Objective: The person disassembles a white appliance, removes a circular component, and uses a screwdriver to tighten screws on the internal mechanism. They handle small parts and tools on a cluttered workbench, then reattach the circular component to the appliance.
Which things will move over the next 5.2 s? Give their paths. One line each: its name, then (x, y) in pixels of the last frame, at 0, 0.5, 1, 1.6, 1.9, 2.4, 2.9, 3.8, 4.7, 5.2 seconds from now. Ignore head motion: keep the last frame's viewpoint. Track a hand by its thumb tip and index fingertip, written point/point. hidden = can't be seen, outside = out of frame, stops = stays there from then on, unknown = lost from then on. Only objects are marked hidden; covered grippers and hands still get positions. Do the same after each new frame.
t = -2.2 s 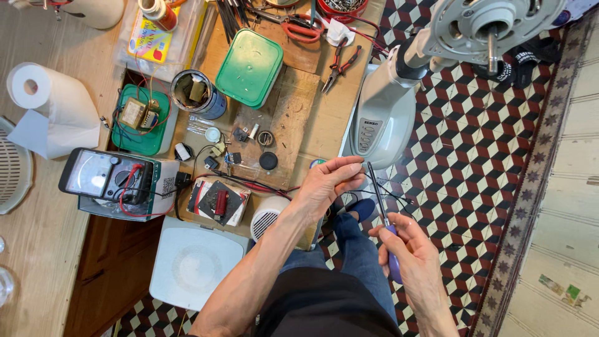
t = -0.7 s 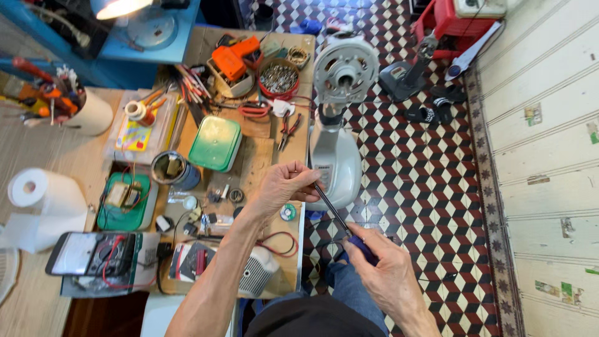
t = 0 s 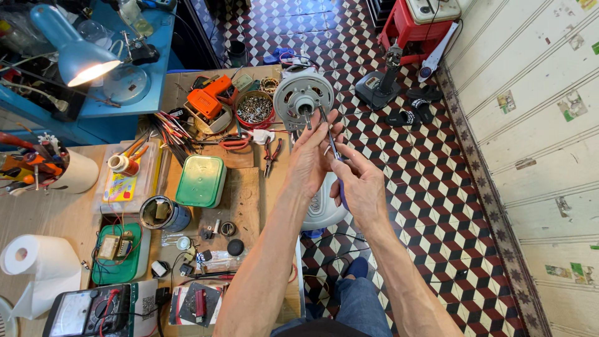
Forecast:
purple-handled screwdriver: (337, 156) (335, 151) (331, 151) (332, 144) (332, 140) (330, 138) (327, 138) (326, 139) (355, 173) (325, 230)
left hand: (323, 126)/(323, 110) (321, 123)/(320, 107) (316, 117)/(329, 110) (321, 115)/(335, 113) (320, 120)/(334, 116) (321, 120)/(337, 116) (320, 120)/(337, 115) (321, 145)/(340, 139) (243, 204)/(239, 206) (262, 198)/(263, 195)
right hand: (334, 162)/(335, 144) (333, 155)/(332, 138) (337, 142)/(327, 135) (329, 167)/(344, 145) (345, 154)/(343, 148) (332, 164)/(340, 159) (331, 166)/(338, 163) (327, 158)/(340, 148) (355, 192)/(359, 186) (333, 245)/(333, 237)

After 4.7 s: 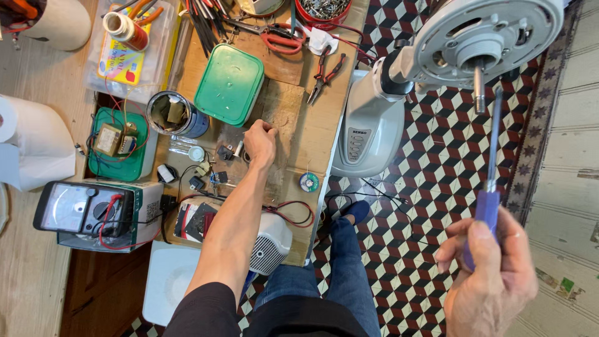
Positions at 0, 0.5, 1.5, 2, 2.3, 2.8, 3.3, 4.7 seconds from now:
purple-handled screwdriver: (489, 195) (387, 224) (429, 257) (479, 265) (516, 227) (528, 155) (524, 161) (491, 150)
small metal screw: hidden (328, 150) (367, 193) (439, 147) (484, 75) (525, 33) hidden hidden
left hand: (274, 129)/(268, 129) (314, 150)/(314, 143) (358, 195)/(366, 192) (439, 152)/(436, 154) (470, 92)/(483, 77) (521, 54)/(509, 64) (517, 58)/(498, 61) (465, 11)/outside
right hand: (481, 227)/(482, 210) (394, 250)/(392, 234) (444, 294)/(438, 261) (476, 300)/(514, 268) (509, 270)/(538, 223) (522, 202)/(543, 153) (521, 203)/(545, 157) (512, 158)/(483, 162)

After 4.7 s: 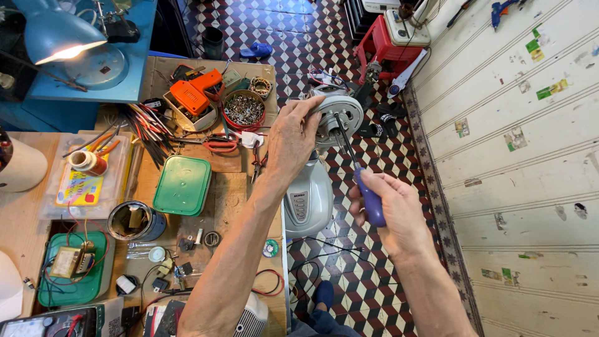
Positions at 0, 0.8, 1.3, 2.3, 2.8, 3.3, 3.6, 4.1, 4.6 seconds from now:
purple-handled screwdriver: (359, 173) (362, 170) (353, 166) (357, 170) (352, 209) (247, 215) (259, 198) hidden hidden
left hand: (318, 114)/(321, 96) (318, 124)/(310, 96) (315, 133)/(304, 103) (348, 157)/(359, 161) (350, 226)/(353, 213) (255, 223)/(248, 222) (249, 207)/(240, 199) (391, 163)/(380, 160) (385, 22)/(402, 27)
right hand: (366, 173)/(359, 181) (373, 169)/(361, 184) (365, 165)/(343, 178) (362, 195)/(369, 195) (361, 239)/(344, 250) (335, 261)/(331, 259) (384, 244)/(380, 245) (447, 127)/(439, 134) (403, 26)/(396, 35)

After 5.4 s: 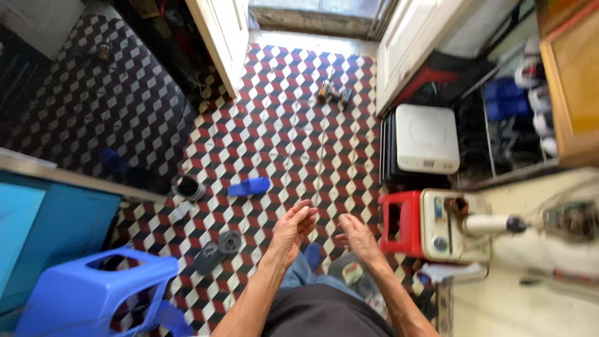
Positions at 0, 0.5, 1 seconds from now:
left hand: (304, 208)/(308, 203) (285, 85)/(300, 87) (293, 52)/(301, 67)
right hand: (344, 217)/(339, 217) (324, 89)/(330, 90) (331, 81)/(342, 68)

